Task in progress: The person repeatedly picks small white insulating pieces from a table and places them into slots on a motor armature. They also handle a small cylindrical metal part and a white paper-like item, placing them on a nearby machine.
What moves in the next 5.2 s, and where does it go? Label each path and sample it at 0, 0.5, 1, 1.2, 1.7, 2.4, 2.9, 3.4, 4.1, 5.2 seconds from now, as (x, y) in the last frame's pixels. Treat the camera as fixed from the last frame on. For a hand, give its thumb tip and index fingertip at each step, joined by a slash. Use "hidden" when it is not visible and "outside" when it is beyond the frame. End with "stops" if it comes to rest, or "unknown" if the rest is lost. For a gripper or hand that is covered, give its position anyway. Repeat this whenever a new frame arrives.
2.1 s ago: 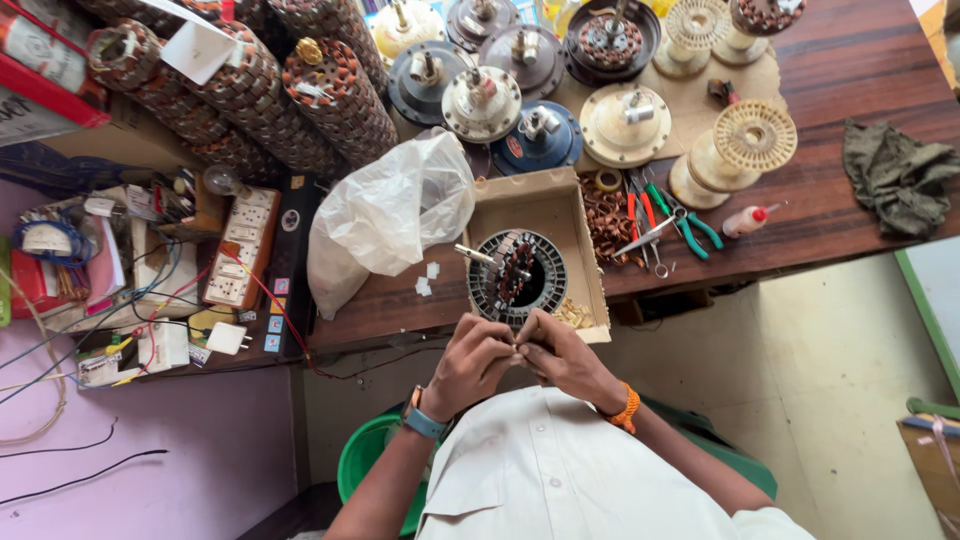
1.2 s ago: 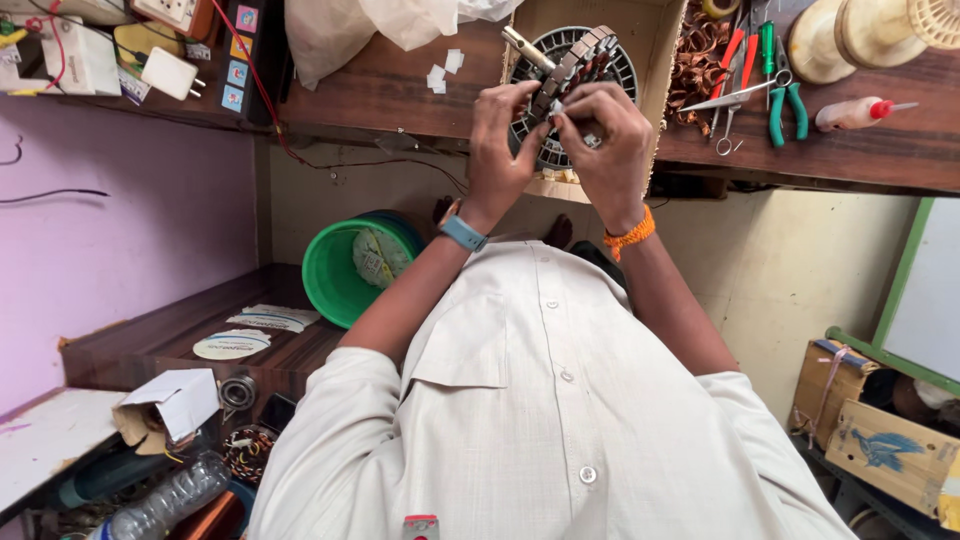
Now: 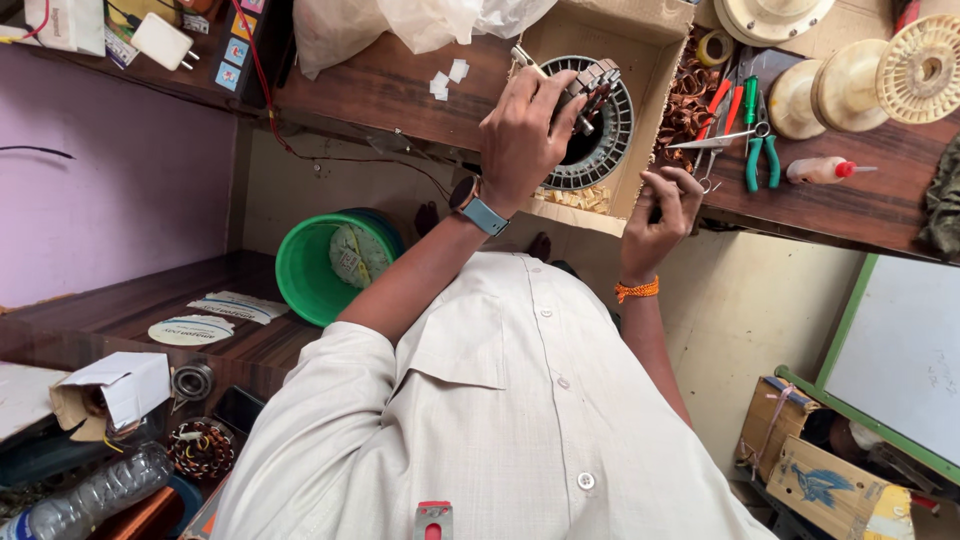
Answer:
copper-wound motor armature with shaft: (586, 90) (584, 94) (592, 91) (575, 119) (575, 119) (575, 119) (575, 119) (575, 119) (575, 119) (581, 84)
small white insulating piece: hidden hidden hidden hidden hidden hidden (482, 247) (509, 244) (553, 232) (585, 91)
left hand: (578, 97)/(568, 76) (585, 104)/(575, 76) (585, 121)/(576, 81) (478, 149)/(478, 131) (358, 242)/(360, 242) (381, 249)/(358, 227) (470, 239)/(456, 225) (503, 232)/(496, 226) (559, 243)/(546, 242) (562, 120)/(565, 78)
right hand: (650, 184)/(646, 173) (659, 172)/(652, 161) (648, 175)/(638, 166) (666, 173)/(656, 160) (810, 197)/(788, 199) (753, 256)/(737, 252) (509, 259)/(492, 243) (524, 242)/(516, 235) (561, 243)/(564, 227) (585, 94)/(596, 101)

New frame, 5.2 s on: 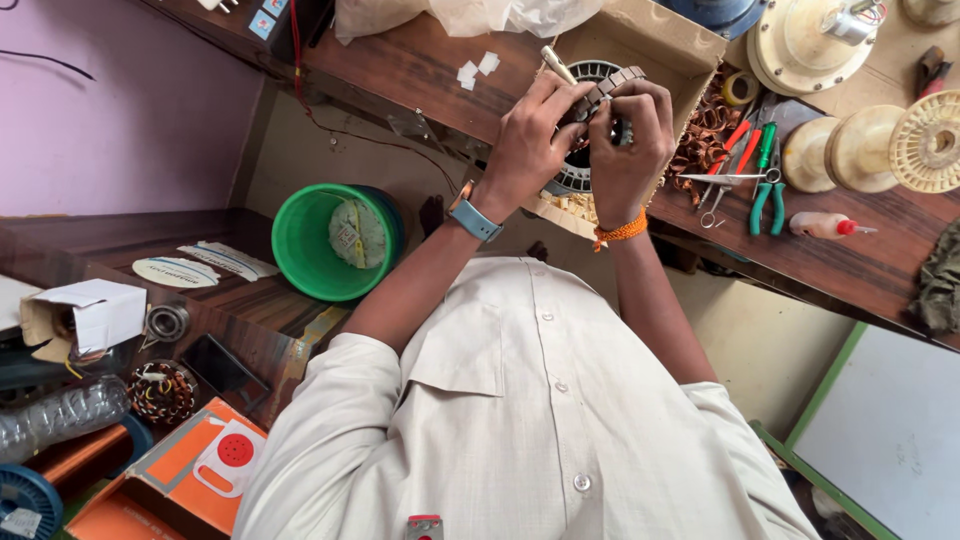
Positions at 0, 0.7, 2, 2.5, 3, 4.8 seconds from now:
copper-wound motor armature with shaft: (603, 93) (606, 97) (578, 126) stops
left hand: (579, 126)/(589, 84) (595, 129)/(599, 74) (411, 123)/(406, 114) (311, 109)/(309, 71) unknown
right hand: (606, 105)/(615, 112) (612, 128)/(614, 111) (692, 170)/(687, 161) (721, 232)/(716, 212) (678, 245)/(667, 230) (599, 290)/(595, 281)

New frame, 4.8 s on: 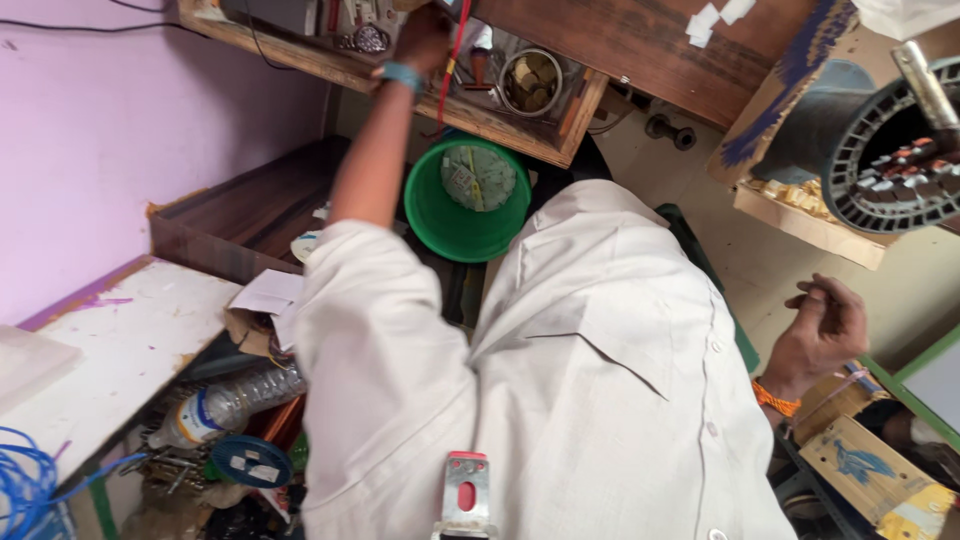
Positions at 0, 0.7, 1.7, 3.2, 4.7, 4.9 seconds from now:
copper-wound motor armature with shaft: (915, 177) (915, 177) (915, 177) (856, 427) outside outside
folded pale purple banknote: hidden (367, 112) outside outside outside outside
wooden drawer: (393, 72) (393, 72) outside hidden hidden hidden
left hand: (458, 18)/outside (353, 109)/(352, 92) outside outside outside outside
right hand: (820, 289)/(817, 278) (847, 227)/(854, 212) outside/(946, 246) (893, 497)/(937, 445) outside outside

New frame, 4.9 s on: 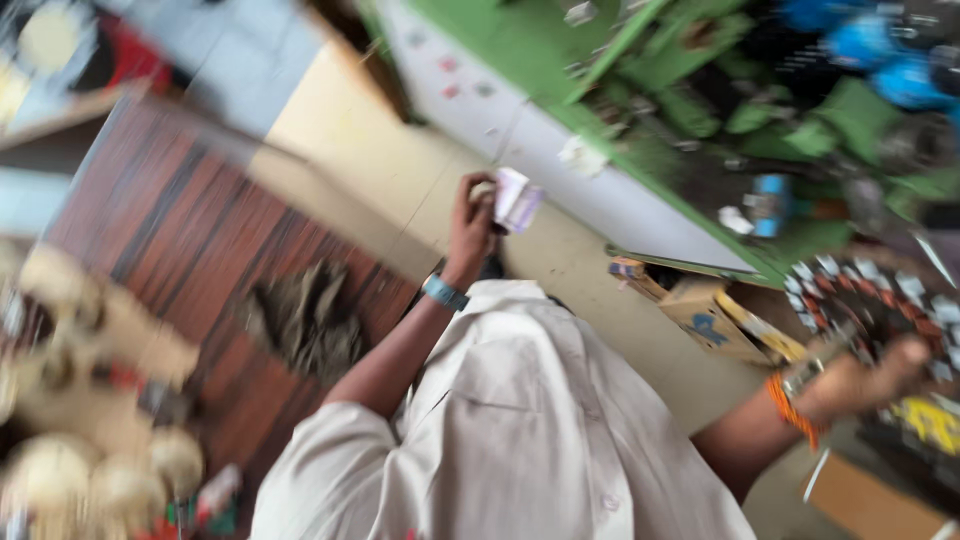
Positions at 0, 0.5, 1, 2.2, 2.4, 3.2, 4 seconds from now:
copper-wound motor armature with shaft: (874, 312) (809, 136) outside (714, 31) (714, 31) hidden hidden
folded pale purple banknote: (516, 199) (455, 174) (459, 192) (448, 181) (440, 172) (538, 165) (704, 209)
left hand: (493, 199)/(497, 189) (437, 185)/(449, 176) (451, 204)/(456, 196) (443, 199)/(418, 183) (431, 188)/(426, 184) (513, 185)/(517, 161) (535, 159)/(538, 158)

